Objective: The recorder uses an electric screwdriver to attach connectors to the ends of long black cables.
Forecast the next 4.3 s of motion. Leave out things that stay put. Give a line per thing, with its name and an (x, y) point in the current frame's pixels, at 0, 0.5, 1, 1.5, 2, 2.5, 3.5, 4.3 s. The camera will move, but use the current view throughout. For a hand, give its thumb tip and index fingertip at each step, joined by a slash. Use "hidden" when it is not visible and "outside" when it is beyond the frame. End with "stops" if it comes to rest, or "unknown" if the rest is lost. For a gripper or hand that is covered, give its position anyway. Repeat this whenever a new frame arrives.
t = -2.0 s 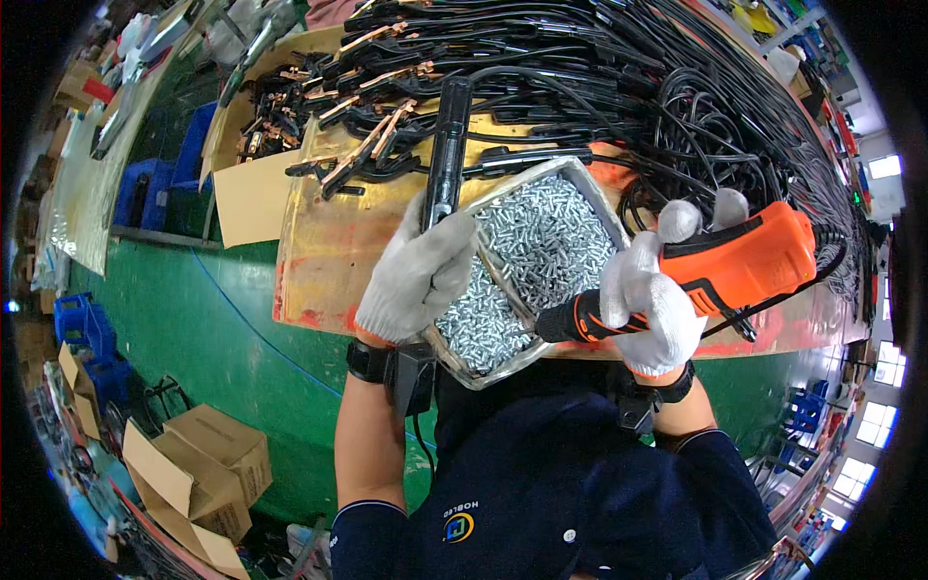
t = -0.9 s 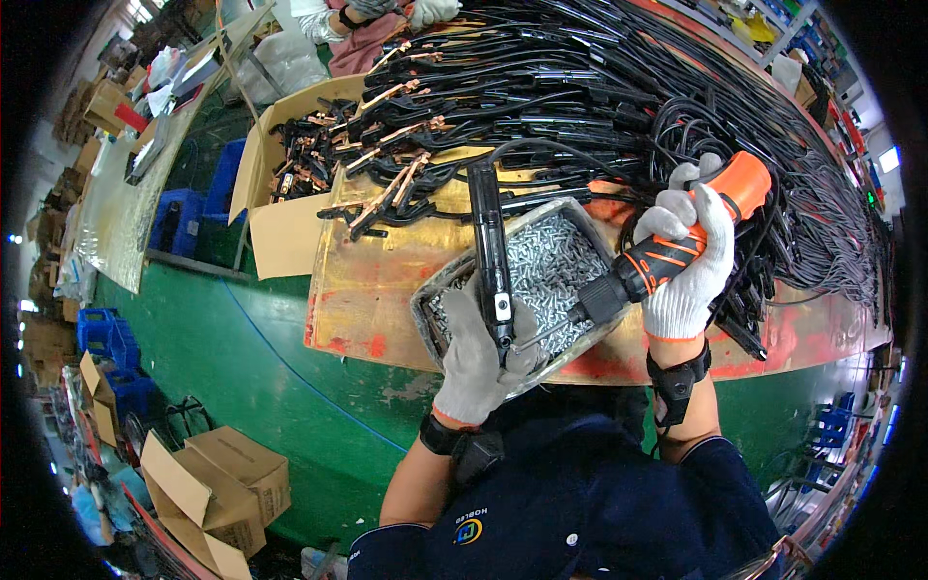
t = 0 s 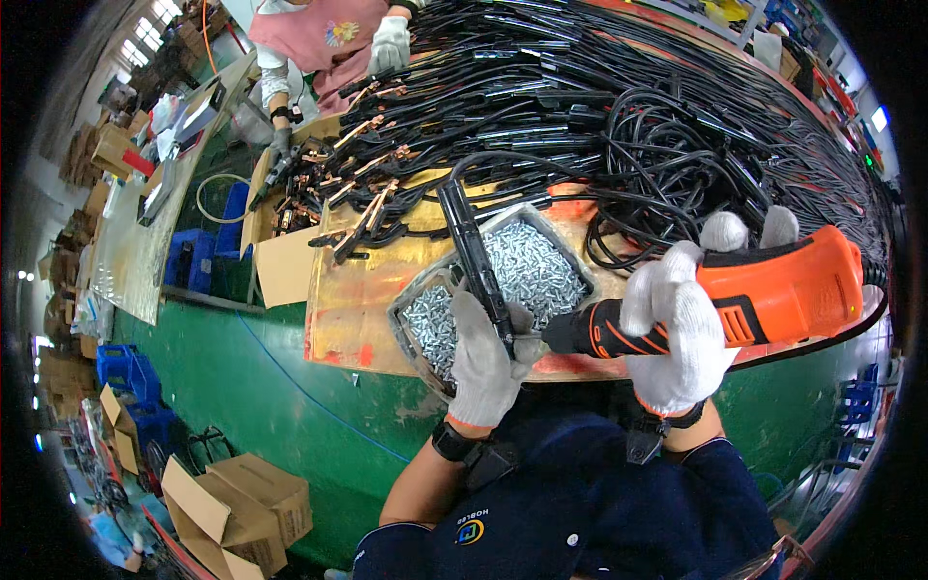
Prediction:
orange electric screwdriver: (718, 302) (723, 264) (725, 246) (686, 219) (678, 218) (662, 206) (591, 202) (763, 59)
black electrode holder with cable: (478, 273) (481, 264) (462, 257) (457, 270) (462, 269) (471, 270) (479, 263) (471, 263)
left hand: (458, 294)/(508, 300) (462, 289)/(501, 289) (488, 293)/(479, 295) (497, 313)/(484, 307) (508, 309)/(499, 304) (520, 313)/(501, 293) (529, 298)/(500, 277) (506, 315)/(498, 289)
right hand: (689, 270)/(708, 235) (652, 250)/(738, 170) (694, 243)/(765, 157) (679, 226)/(704, 187) (670, 226)/(704, 177) (697, 182)/(716, 143) (572, 203)/(654, 125) (533, 222)/(600, 127)

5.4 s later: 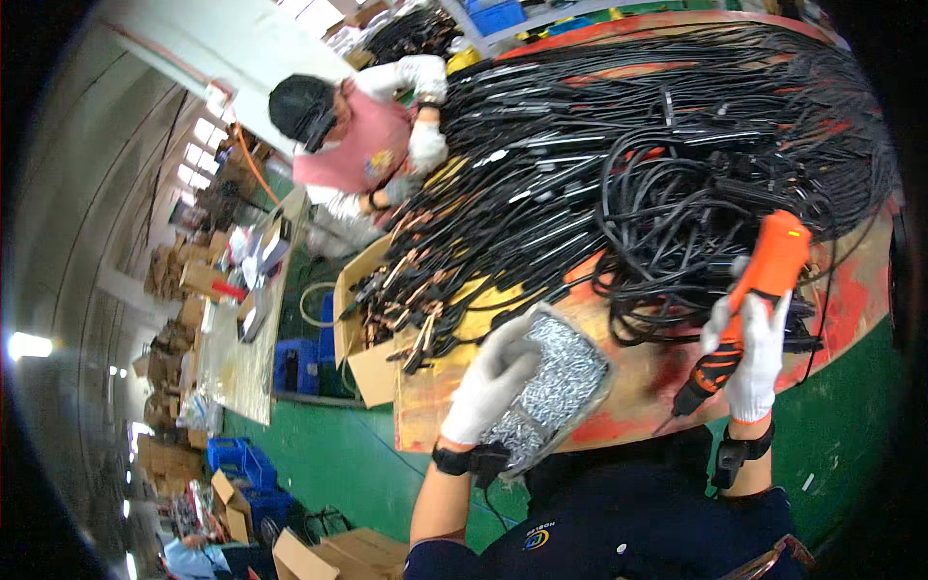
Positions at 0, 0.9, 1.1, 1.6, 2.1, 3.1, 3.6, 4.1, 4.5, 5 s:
orange electric screwdriver: (751, 307) (527, 340) (501, 346) (514, 353) (514, 353) (514, 353) (514, 353) (514, 353) (539, 340) (556, 339)
black electrode holder with cable: (508, 316) (508, 316) (478, 335) (455, 345) (459, 422) (499, 382) (480, 372) (493, 369) (472, 378) (477, 372)
small black plastic jaw cover: hidden (426, 373) hidden hidden hidden (446, 407) (423, 367) hidden hidden hidden
left hand: (531, 360)/(524, 325) (421, 379)/(419, 371) (405, 379)/(401, 371) (384, 387)/(377, 382) (432, 418)/(446, 411) (464, 412)/(453, 385) (440, 370)/(432, 344) (520, 394)/(475, 360) (497, 404)/(493, 384) (498, 408)/(493, 399)
right hand: (739, 302)/(749, 262) (549, 338)/(547, 293) (524, 336)/(501, 312) (494, 336)/(486, 320) (459, 398)/(429, 399) (471, 290)/(477, 303) (448, 294)/(450, 296) (461, 297)/(470, 279) (556, 346)/(548, 302) (563, 349)/(573, 277)

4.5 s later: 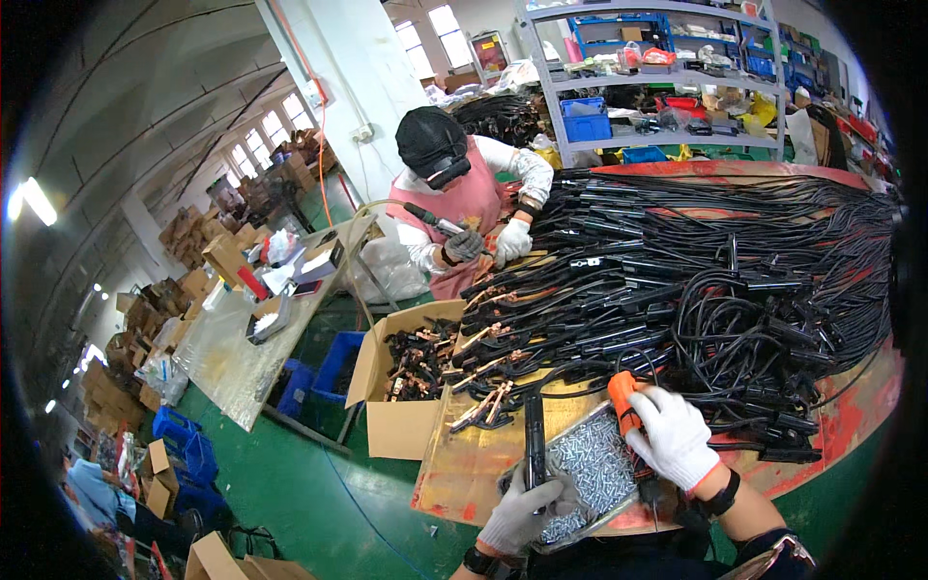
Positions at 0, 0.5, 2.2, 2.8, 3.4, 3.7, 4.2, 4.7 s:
orange electric screwdriver: (635, 428) (634, 432) (627, 444) (618, 447) (636, 428) (642, 430) (631, 430) (634, 424)
black electrode holder with cable: (535, 457) (537, 453) (532, 438) (533, 437) (531, 448) stops
left hand: (560, 484)/(553, 466) (551, 489)/(546, 480) (543, 472)/(541, 444) (546, 477)/(542, 450) (546, 478)/(541, 474) (552, 486)/(548, 476) (539, 493)/(536, 475) (540, 490)/(539, 473)
right hand: (628, 439)/(634, 400) (625, 444)/(648, 385) (612, 451)/(617, 412) (602, 455)/(610, 413) (633, 419)/(632, 393) (640, 412)/(638, 386) (622, 424)/(625, 399) (625, 420)/(631, 390)

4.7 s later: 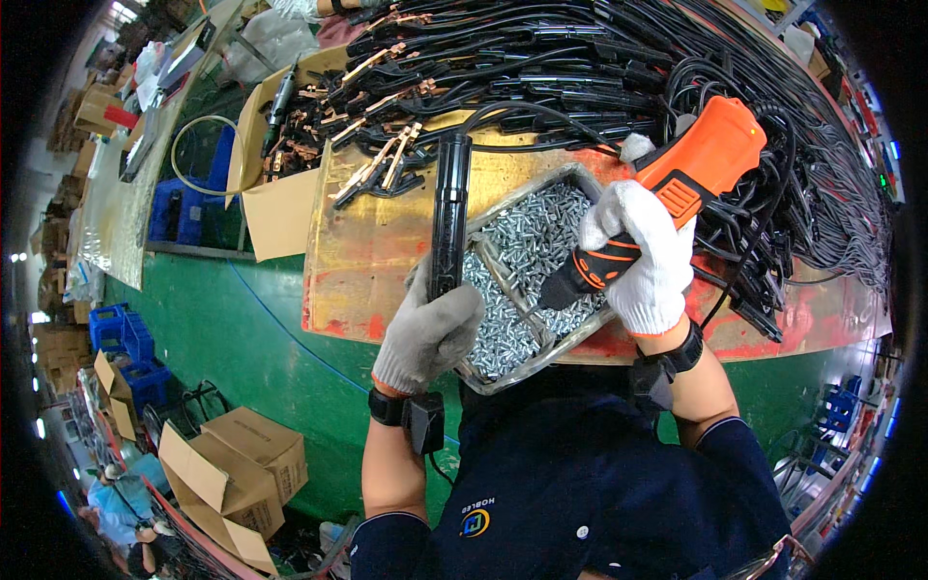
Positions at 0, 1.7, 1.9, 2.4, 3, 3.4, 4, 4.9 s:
orange electric screwdriver: (664, 206) (699, 208) (709, 207) (697, 202) (672, 198) (709, 210) (765, 279) (748, 238)
black electrode holder with cable: (448, 232) (465, 246) (466, 246) (487, 240) (486, 238) (488, 238) (505, 243) (500, 236)
left hand: (474, 293)/(467, 261) (431, 266)/(485, 310) (432, 261)/(489, 288) (446, 260)/(515, 288) (444, 258)/(519, 295) (447, 256)/(528, 299) (543, 303)/(500, 257) (537, 278)/(527, 304)
right hand: (629, 193)/(630, 148) (695, 185)/(683, 143) (723, 173)/(708, 128) (711, 160)/(708, 124) (671, 161)/(676, 135) (704, 185)/(697, 158) (613, 299)/(679, 245) (707, 219)/(706, 203)

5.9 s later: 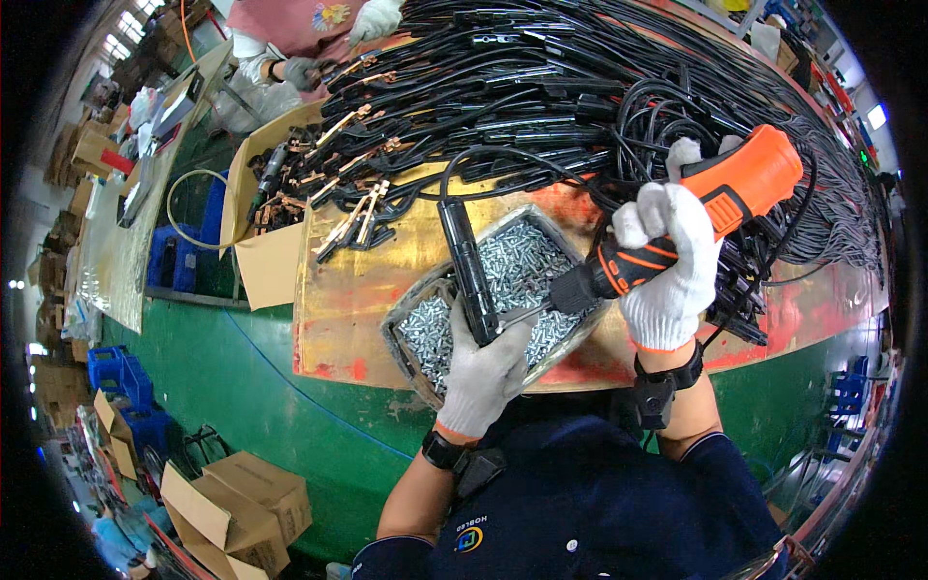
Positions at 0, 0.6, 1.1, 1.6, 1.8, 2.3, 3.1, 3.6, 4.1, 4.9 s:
orange electric screwdriver: (684, 220) (659, 222) (652, 229) (617, 281) (603, 273) (822, 293) (606, 265) (625, 322) (594, 298) (593, 263)
black electrode holder with cable: (471, 283) (465, 280) (463, 278) (469, 281) (473, 278) (452, 297) (387, 284) (391, 307) (367, 320) (367, 320)
tray of silver screws: (496, 304) (496, 304) (496, 304) (496, 304) (496, 304) (496, 304) (492, 316) (501, 330) (502, 344) (502, 344)
left hand: (528, 325)/(499, 301) (520, 326)/(506, 305) (519, 330)/(507, 307) (543, 338)/(521, 298) (546, 339)/(529, 300) (493, 354)/(481, 319) (386, 330)/(397, 291) (389, 326)/(393, 287) (371, 301)/(373, 265) (353, 188)/(360, 173)
right hand: (680, 203)/(672, 190) (655, 203)/(642, 198) (634, 216)/(631, 184) (536, 273)/(550, 250) (533, 265)/(554, 226) (770, 298)/(764, 255) (587, 287)/(587, 225) (606, 341)/(617, 288) (559, 351)/(562, 253) (561, 309)/(568, 220)

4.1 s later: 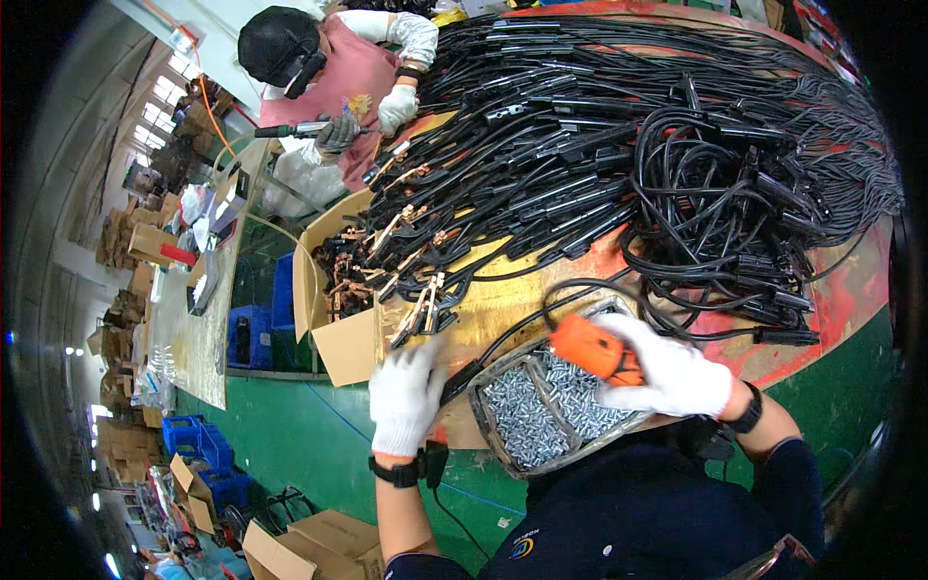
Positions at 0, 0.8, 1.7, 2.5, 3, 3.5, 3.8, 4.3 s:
orange electric screwdriver: (621, 365) (621, 331) (640, 394) stops
black electrode holder with cable: hidden hidden hidden (473, 344) (506, 392) (605, 351) (601, 351) (602, 337)
small black plastic jaw cover: (447, 323) (447, 323) (453, 333) (419, 354) (480, 402) (566, 361) (580, 370) (569, 341)
left hand: (444, 376)/(442, 344) (414, 281)/(417, 267) (446, 349)/(439, 335) (409, 365)/(402, 339) (481, 398)/(475, 361) (588, 395)/(576, 382) (560, 351)/(538, 300) (576, 350)/(569, 311)
right hand: (605, 405)/(601, 317) (605, 368)/(605, 282) (608, 313)/(596, 265) (505, 338)/(453, 310) (538, 379)/(539, 361) (599, 228)/(573, 221) (592, 214)/(586, 230) (590, 200)/(588, 211)

